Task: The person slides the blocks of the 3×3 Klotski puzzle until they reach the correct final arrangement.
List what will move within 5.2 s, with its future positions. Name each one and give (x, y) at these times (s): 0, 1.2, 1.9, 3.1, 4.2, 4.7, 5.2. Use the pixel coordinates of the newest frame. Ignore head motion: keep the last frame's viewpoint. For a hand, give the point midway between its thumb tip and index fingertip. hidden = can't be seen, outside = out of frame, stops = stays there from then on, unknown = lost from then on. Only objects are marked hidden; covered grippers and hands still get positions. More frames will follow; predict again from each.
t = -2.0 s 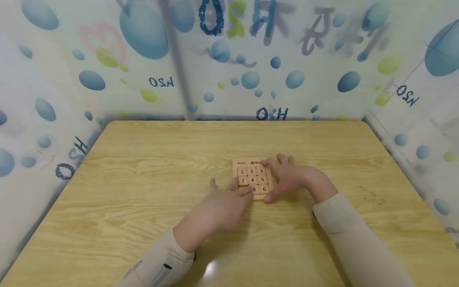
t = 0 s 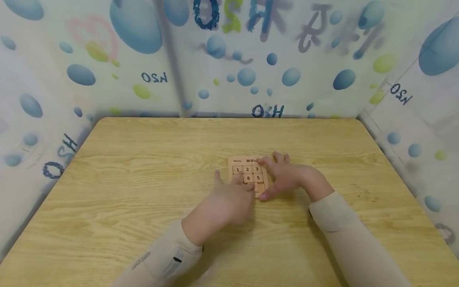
wooden number 6 tile: (250, 187) hidden hidden (248, 178) hidden (249, 179) (258, 178)
wooden number 8 tile: (248, 178) (250, 179) (260, 178) (260, 178) (259, 179) (259, 188) (259, 188)
left hand: (247, 205) (249, 194) (253, 197) (241, 190) (250, 191) (241, 191) (248, 190)

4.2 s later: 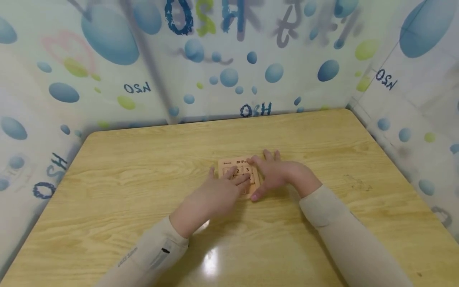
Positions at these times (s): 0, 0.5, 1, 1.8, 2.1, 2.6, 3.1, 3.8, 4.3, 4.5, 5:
left hand: (239, 193) (230, 193) (237, 192) (232, 207) stops

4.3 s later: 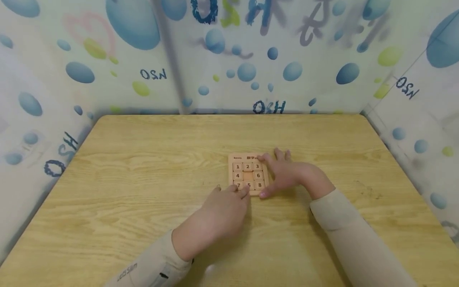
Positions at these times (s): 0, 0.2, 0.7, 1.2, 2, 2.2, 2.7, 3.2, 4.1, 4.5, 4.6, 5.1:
wooden number 7 tile: (238, 185) (238, 185) (238, 185) (238, 185) (238, 185) (238, 185) (238, 185) (242, 185) (250, 186) stops
left hand: (242, 206) (242, 206) (243, 206) (246, 207) (246, 206) (246, 207) (246, 205) (241, 199) (240, 202) (236, 200) (235, 200) (240, 200)

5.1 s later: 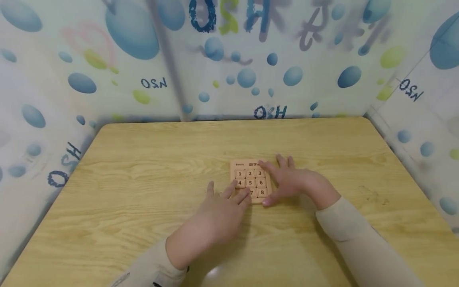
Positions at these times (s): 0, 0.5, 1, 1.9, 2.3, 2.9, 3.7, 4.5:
wooden number 7 tile: (252, 193) (251, 193) (241, 193) (241, 194) (241, 194) (241, 194) (241, 194) hidden
left hand: (242, 207) (242, 212) (231, 212) (233, 206) (233, 205) (233, 204) (234, 205) (255, 209)

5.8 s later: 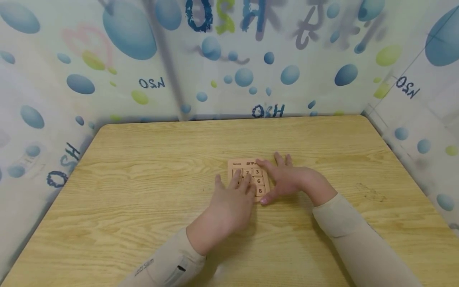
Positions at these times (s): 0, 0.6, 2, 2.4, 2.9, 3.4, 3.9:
wooden number 8 tile: (260, 191) (260, 191) hidden hidden hidden hidden (248, 191)
left hand: (247, 200) (256, 207) (247, 205) stops

